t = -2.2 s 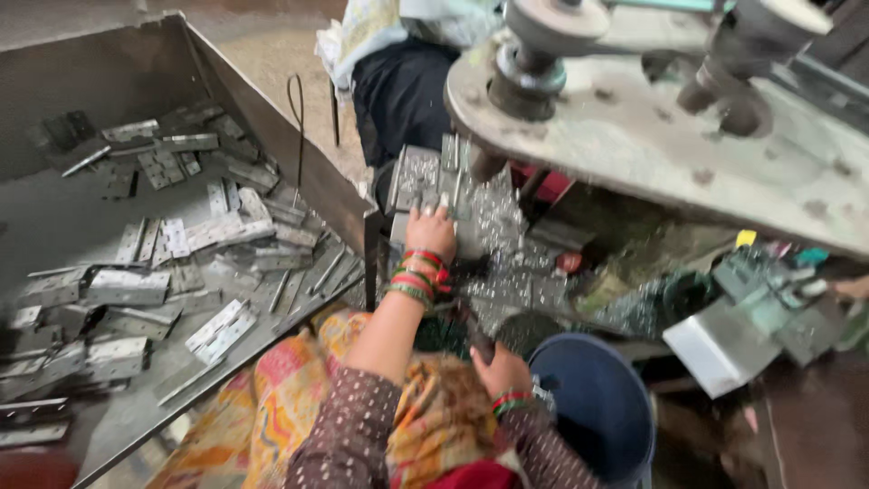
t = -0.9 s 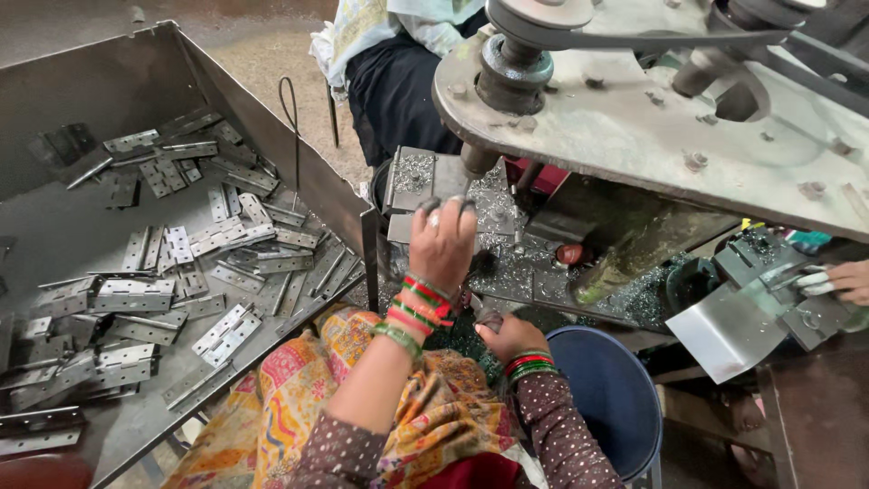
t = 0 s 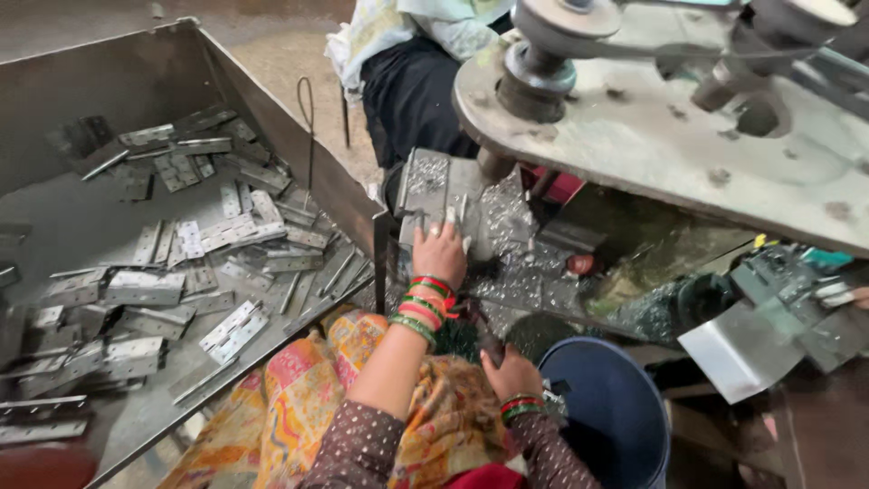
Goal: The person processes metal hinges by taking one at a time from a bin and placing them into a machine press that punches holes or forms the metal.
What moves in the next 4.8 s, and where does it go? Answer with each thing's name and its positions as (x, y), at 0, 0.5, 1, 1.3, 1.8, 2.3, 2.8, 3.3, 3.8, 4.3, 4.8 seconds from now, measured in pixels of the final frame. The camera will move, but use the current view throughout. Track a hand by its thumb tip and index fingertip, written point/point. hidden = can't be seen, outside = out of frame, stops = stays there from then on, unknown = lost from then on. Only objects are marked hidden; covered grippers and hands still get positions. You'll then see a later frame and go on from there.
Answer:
press lever handle: (486, 337) (482, 336) (482, 336) (492, 316) (504, 327) (507, 320) (509, 329) (489, 321) (490, 322) stops
steel hinge: (455, 215) (452, 204) (452, 195) (453, 185) (460, 185) (460, 185) (460, 185) (460, 185) (460, 185) (464, 174) (462, 162)
steel hinge: hidden hidden hidden hidden hidden (125, 285) (152, 298) (419, 214) (457, 220) (458, 214) (457, 203)
left hand: (461, 236)/(454, 228) (454, 236)/(453, 235) (451, 231)/(451, 230) (455, 229)/(454, 229) (342, 274)/(335, 254) (144, 302)/(146, 301) (172, 305)/(176, 295) (423, 229)/(425, 210) (460, 243)/(453, 234) (456, 244)/(455, 237) (455, 235)/(457, 236)
right hand: (483, 348)/(506, 351) (479, 343)/(501, 347) (478, 346)/(499, 350) (484, 336)/(508, 339) (499, 341)/(521, 345) (506, 338)/(530, 346) (502, 345)/(531, 341) (485, 339)/(512, 343) stops

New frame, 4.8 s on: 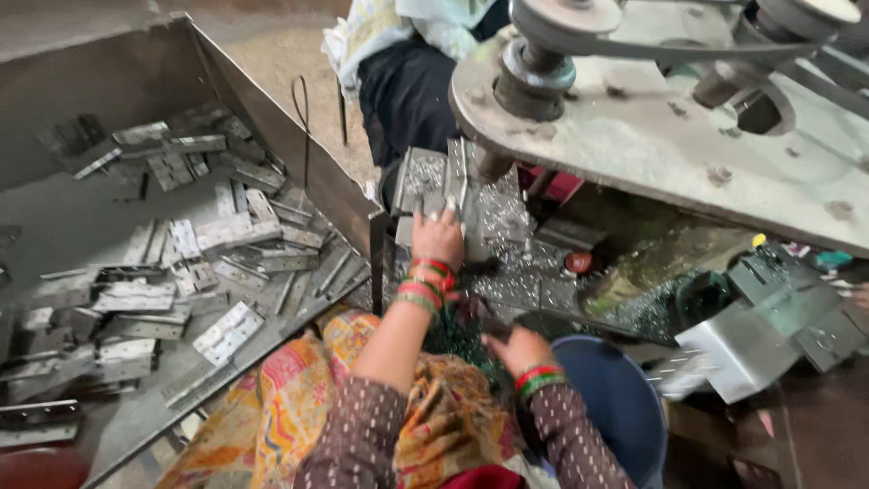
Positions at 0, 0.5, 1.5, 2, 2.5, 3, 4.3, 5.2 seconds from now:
press lever handle: (492, 326) (488, 323) (485, 318) (488, 322) (479, 333) (481, 334) (482, 329) (512, 306)
steel hinge: (455, 201) (455, 189) (463, 217) (453, 233) (450, 207) (457, 198) (455, 177) (460, 180)
left hand: (454, 233)/(455, 234) (449, 224)/(451, 222) (460, 238)/(458, 227) (464, 262)/(444, 240) (458, 228)/(451, 222) (456, 238)/(454, 231) (461, 217)/(453, 225) (355, 345)/(345, 326)
right hand: (485, 336)/(511, 340) (481, 334)/(504, 339) (479, 332)/(500, 336) (479, 332)/(505, 335) (474, 347)/(493, 350) (477, 348)/(498, 346) (473, 350)/(495, 353) (396, 462)/(394, 425)

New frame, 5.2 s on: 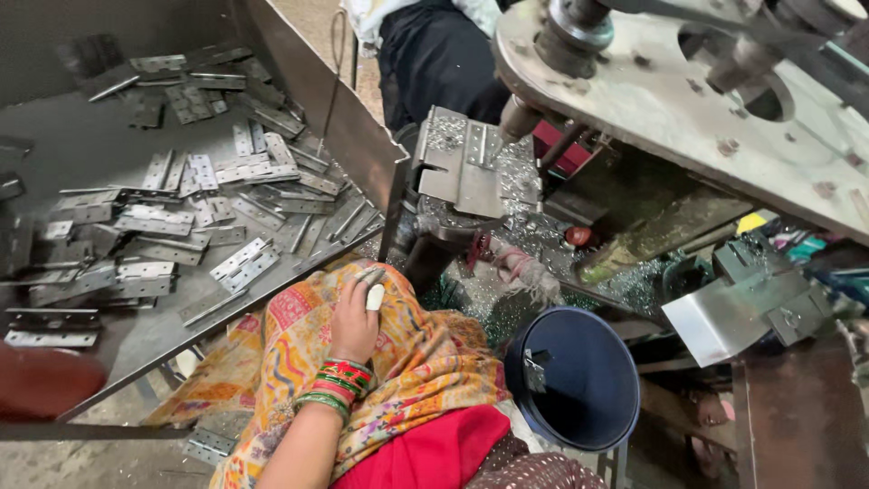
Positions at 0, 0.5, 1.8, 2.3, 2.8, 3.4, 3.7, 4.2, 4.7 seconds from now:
press lever handle: (523, 269) (523, 269) (523, 269) (523, 269) (523, 269) (523, 269) (523, 269) (514, 284) (509, 287)
steel hinge: hidden hidden (128, 295) (141, 289) (145, 287) (158, 244) (298, 198) (472, 186) (492, 206)
left hand: (375, 297)/(367, 279) (372, 293)/(366, 276) (276, 291)/(265, 270) (163, 307)/(162, 296) (171, 291)/(173, 295) (168, 265)/(167, 254) (317, 213)/(292, 196) (471, 211)/(462, 194) (493, 238)/(482, 219)
right hand: (426, 387)/(427, 354) (410, 406)/(409, 376) (351, 473)/(344, 477) (403, 433)/(406, 423) (509, 404)/(510, 383) (525, 383)/(515, 364) (547, 267)/(569, 244) (514, 299)/(532, 290) (506, 309)/(529, 300)

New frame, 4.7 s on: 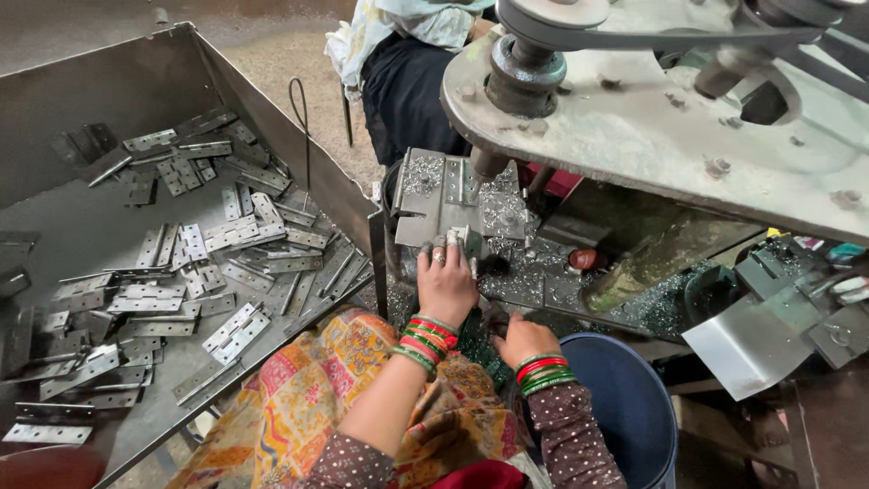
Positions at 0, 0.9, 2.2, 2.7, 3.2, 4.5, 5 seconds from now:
press lever handle: (494, 316) (494, 303) (489, 345) (487, 348) (486, 340) (492, 329) (492, 320)
steel hinge: (460, 182) (460, 182) (461, 174) (467, 176) (457, 160) hidden hidden
steel hinge: (460, 243) (458, 219) (454, 213) (456, 214) (456, 200) (457, 216) (457, 210)
left hand: (469, 271)/(457, 254) (464, 244)/(456, 234) (463, 240)/(456, 240) (460, 244)/(457, 236) (463, 231)/(456, 233) (459, 264)/(457, 266) (461, 228)/(459, 219)
right hand: (495, 339)/(517, 327) (495, 326)/(521, 312) (485, 356)/(505, 353) (484, 362)/(503, 360) (484, 355)/(503, 354) (491, 347)/(512, 348) (490, 338)/(510, 337)

